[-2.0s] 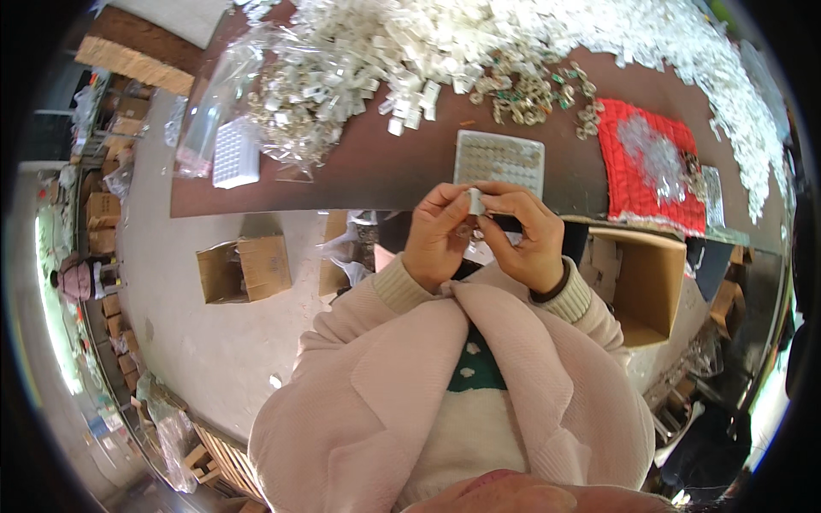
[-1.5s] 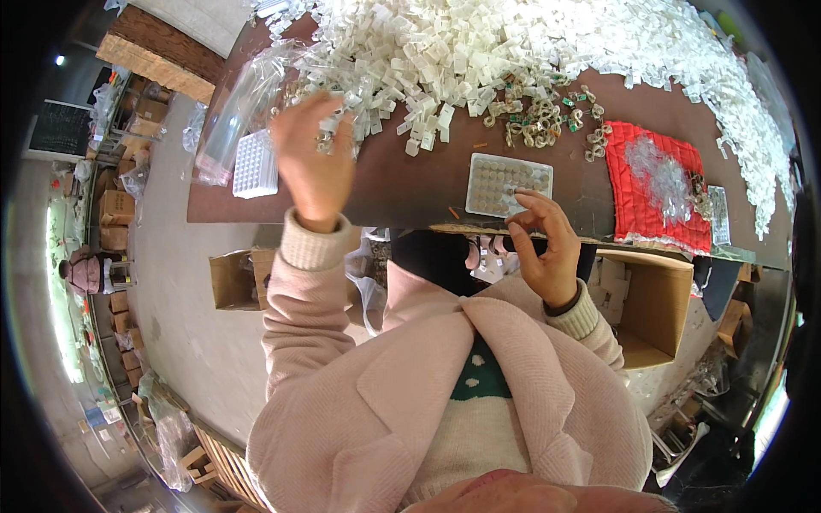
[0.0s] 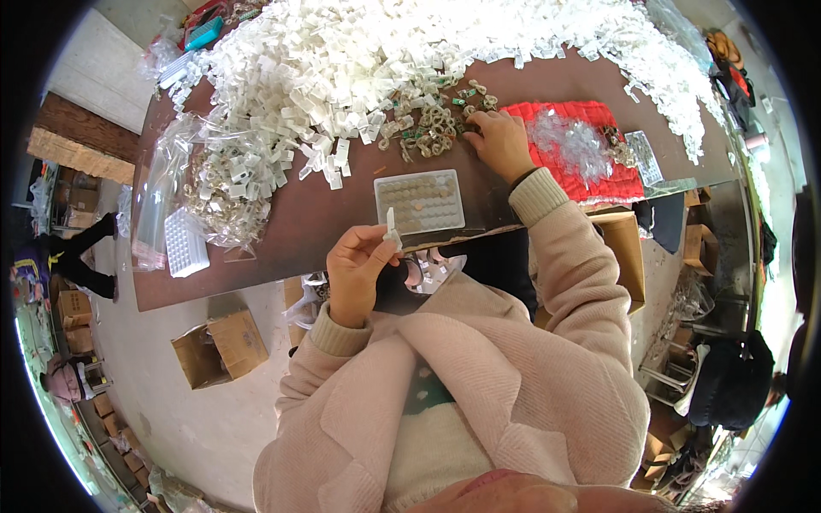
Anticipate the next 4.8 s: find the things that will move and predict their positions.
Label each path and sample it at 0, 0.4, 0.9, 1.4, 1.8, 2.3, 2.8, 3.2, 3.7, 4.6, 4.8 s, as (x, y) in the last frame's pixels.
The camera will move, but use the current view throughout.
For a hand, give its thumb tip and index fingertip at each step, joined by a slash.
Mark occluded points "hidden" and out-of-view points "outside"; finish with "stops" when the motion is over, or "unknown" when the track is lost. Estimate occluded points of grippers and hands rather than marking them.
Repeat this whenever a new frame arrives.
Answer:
white hinged plastic battery case: (391, 231) (386, 234) (384, 230) (378, 237) (373, 229) (365, 225) (368, 228) (382, 226) (387, 221) stops
coiled LED wire with green circuit board: hidden (475, 115) (408, 240) (400, 253) (435, 251) (423, 255) (398, 268) (402, 268) (402, 267) (410, 269) (411, 267)
left hand: (388, 242)/(385, 229) (384, 245)/(383, 232) (385, 249)/(378, 233) (387, 258)/(374, 241) (381, 253)/(363, 243) (366, 253)/(359, 245) (363, 243)/(363, 235) (372, 242)/(373, 231) (379, 242)/(381, 229) stops
right hand: (471, 131)/(471, 122) (473, 124)/(475, 116) (423, 238)/(415, 231) (408, 258)/(399, 243) (403, 253)/(400, 236) (394, 261)/(389, 246) (456, 199)/(451, 188) (445, 192)/(441, 185) (409, 236)/(397, 226) (437, 198)/(431, 187) (427, 209)/(421, 199)

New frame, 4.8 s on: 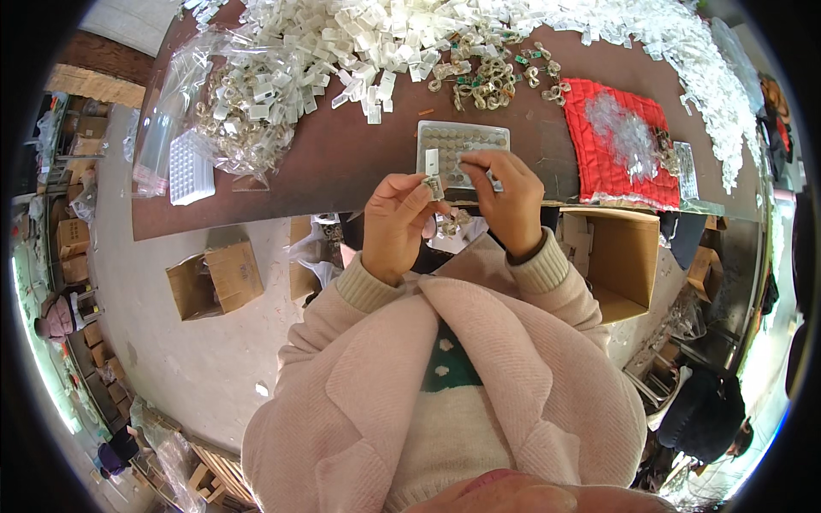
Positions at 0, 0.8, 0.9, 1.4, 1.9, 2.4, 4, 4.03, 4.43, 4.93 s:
white hinged plastic battery case: (432, 173) (428, 172) (429, 173) (430, 191) (414, 193) (432, 194) (453, 205) (454, 206) (438, 194) hidden
left hand: (416, 189)/(420, 178) (408, 189)/(414, 182) (408, 191)/(415, 181) (403, 191)/(417, 177) (392, 188)/(424, 172) (416, 190)/(426, 184) (442, 204)/(444, 192) (441, 205)/(444, 193) (422, 193)/(415, 179) (340, 142)/(334, 126)
right hand: (473, 164)/(469, 153) (439, 210)/(435, 189) (445, 201)/(442, 177) (443, 207)/(438, 191) (438, 213)/(431, 198) (612, 168)/(617, 157) (476, 216)/(472, 201) (478, 212)/(474, 201) (469, 197)/(464, 182) (377, 102)/(390, 80)

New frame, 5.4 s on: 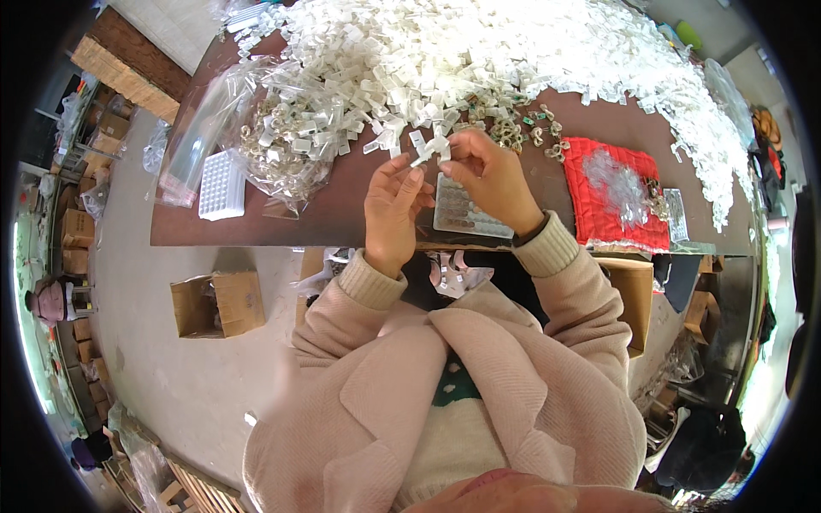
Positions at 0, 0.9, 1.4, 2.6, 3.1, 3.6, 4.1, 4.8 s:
white hinged plastic battery case: (432, 149) (415, 211) (405, 207) (424, 215) (439, 196) (441, 210) (411, 215) (419, 221)
coiled LED wire with green circuit board: hidden hidden (534, 119) (493, 240) hidden hidden hidden (428, 267)
white hinged plastic battery case: (419, 144) (430, 182) stops
left hand: (417, 177)/(409, 158) (425, 216)/(422, 187) (414, 216)/(415, 194) (429, 237)/(424, 212) (442, 225)/(434, 209) (439, 228)/(427, 221) (410, 240)/(401, 228) (412, 237)/(409, 226)
right hand: (446, 165)/(449, 146) (446, 201)/(441, 202) (543, 118)/(537, 106) (460, 229)/(454, 216) (463, 222)/(454, 211) (461, 228)/(462, 216) (431, 254)/(431, 234) (483, 211)/(481, 199)

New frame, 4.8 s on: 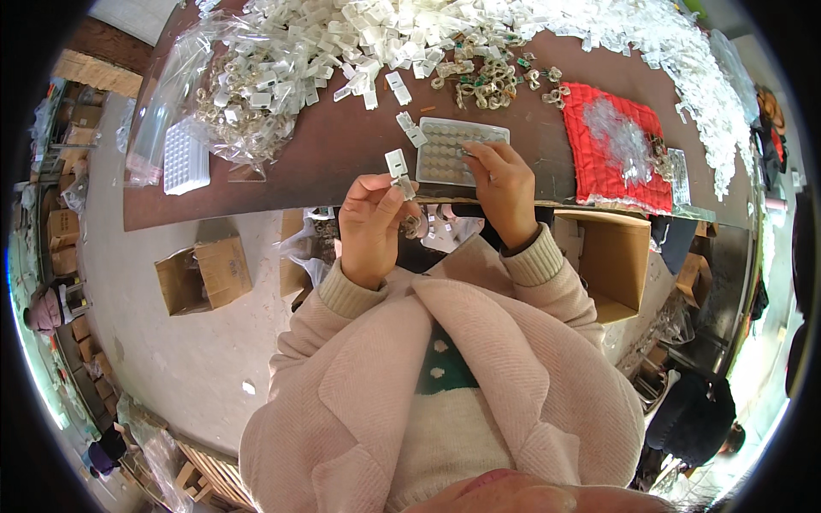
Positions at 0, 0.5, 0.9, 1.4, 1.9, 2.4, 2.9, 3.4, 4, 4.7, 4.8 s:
white hinged plastic battery case: (399, 173) (398, 170) (416, 173) (439, 160) (439, 162) (437, 166) (437, 164) (427, 163) (439, 182) (423, 192) (422, 197)
coiled LED wire with green circuit board: (412, 226) (408, 224) (421, 220) (446, 219) (437, 226) (441, 223) (442, 222) (434, 227) (426, 237) (433, 241) (429, 245)
left hand: (392, 192)/(388, 180) (390, 189)/(391, 178) (405, 187)/(405, 175) (425, 183)/(428, 166) (426, 182)/(430, 174) (422, 182)/(428, 171) (422, 179)/(428, 169) (412, 184)/(420, 172) (420, 189)/(429, 181) (397, 188)/(417, 174) (396, 193)/(414, 180)
right hand: (473, 160)/(470, 147) (517, 150)/(516, 142) (512, 160)/(507, 150) (462, 189)/(458, 171) (456, 200)/(444, 173) (486, 168)/(484, 146) (486, 161)/(484, 153) (444, 196)/(439, 177) (444, 171)/(438, 156) (430, 206)/(429, 185) (431, 211)/(430, 187)

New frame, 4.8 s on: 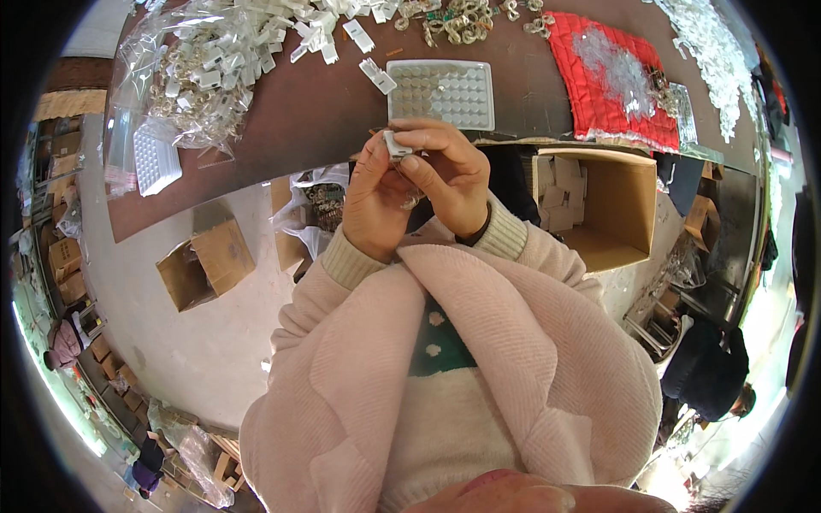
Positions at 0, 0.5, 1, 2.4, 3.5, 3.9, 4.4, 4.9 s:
white hinged plastic battery case: (396, 146) (384, 174) (367, 186) (419, 107) (409, 96) (403, 98) (410, 99) (412, 101)
coiled LED wire with green circuit board: (410, 199) (406, 229) (392, 239) (425, 175) (428, 163) stops
left hand: (368, 146)/(386, 129) (361, 188)/(377, 175) (345, 201)/(361, 194) (400, 126)/(408, 113) (391, 114)/(399, 99) (386, 115)/(395, 100) (396, 121)/(401, 107) (400, 124)/(403, 113)
right hand: (407, 160)/(402, 134) (423, 166)/(395, 171) (411, 202)/(415, 218) (452, 141)/(430, 123) (441, 108)/(438, 93) (466, 91)/(448, 77) (445, 111)/(432, 93) (433, 117)/(427, 102)

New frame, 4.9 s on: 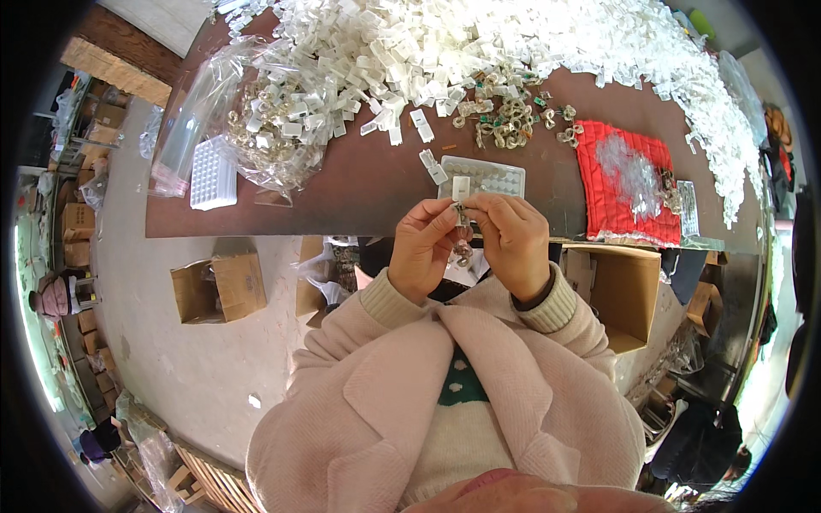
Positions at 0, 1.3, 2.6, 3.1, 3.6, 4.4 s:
white hinged plastic battery case: (460, 196) (451, 221) (465, 222) (447, 223) (459, 228) (481, 234)
coiled LED wire with green circuit board: (462, 253) (455, 261) (472, 268) (443, 273) (451, 270) (475, 269)
left hand: (446, 213)/(450, 204) (432, 214)/(449, 210) (445, 217)/(456, 219) (432, 217)/(443, 223) (443, 222)/(457, 218) (470, 222)/(479, 221)
right hand: (476, 213)/(474, 201) (463, 239)/(461, 223) (475, 237)/(473, 221) (462, 240)/(456, 225) (469, 245)/(469, 230) (616, 199)/(616, 195)

